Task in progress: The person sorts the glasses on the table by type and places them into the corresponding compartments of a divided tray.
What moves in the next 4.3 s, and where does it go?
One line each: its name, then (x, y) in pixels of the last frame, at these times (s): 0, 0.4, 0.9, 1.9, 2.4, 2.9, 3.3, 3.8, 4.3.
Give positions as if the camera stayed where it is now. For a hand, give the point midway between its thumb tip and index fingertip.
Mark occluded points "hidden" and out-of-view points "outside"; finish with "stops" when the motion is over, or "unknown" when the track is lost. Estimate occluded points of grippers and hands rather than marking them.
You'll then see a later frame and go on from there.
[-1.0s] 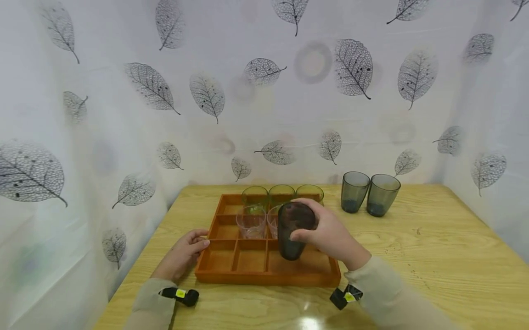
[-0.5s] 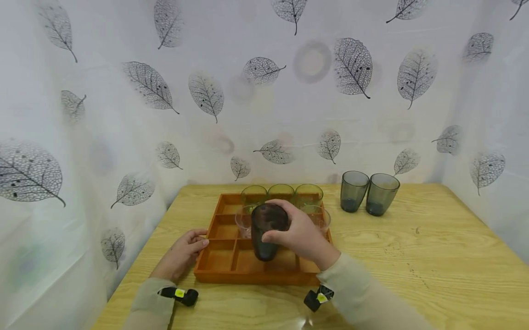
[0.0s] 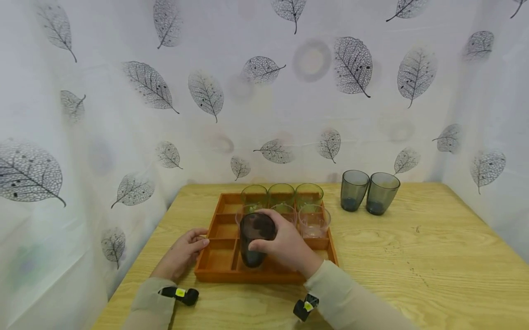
dark gray glass: (256, 239) (252, 245) (248, 246) stops
right hand: (250, 226) (245, 237) (240, 240) (285, 211) (321, 202) (364, 193) (389, 183) (395, 179) (391, 175)

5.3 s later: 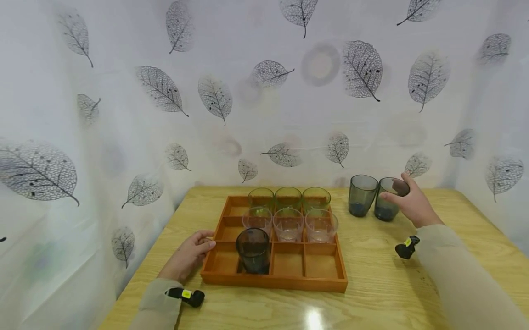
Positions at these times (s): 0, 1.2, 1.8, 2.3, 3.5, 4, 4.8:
dark gray glass: (391, 199) (392, 214) (378, 223) (361, 230) (303, 241) (297, 248) (288, 251)
right hand: (393, 182) (390, 200) (374, 209) (356, 215) (297, 232) (291, 241) (282, 243)

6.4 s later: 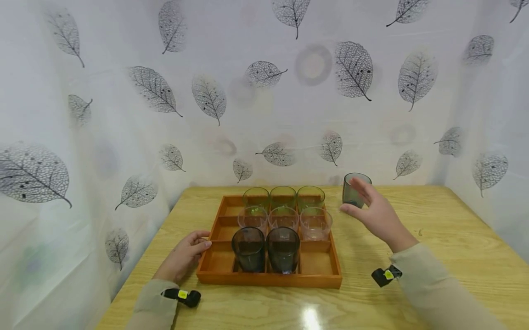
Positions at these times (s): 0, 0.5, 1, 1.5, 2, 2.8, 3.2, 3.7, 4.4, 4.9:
dark gray glass: (355, 192) (355, 192) (355, 192) (355, 194) (355, 193) (358, 198) (359, 202) (362, 209) (354, 219) (334, 234)
right hand: (347, 191) (363, 179) (364, 176) (359, 174) (355, 178) (357, 184) (358, 189) (360, 195) (351, 205) (331, 221)

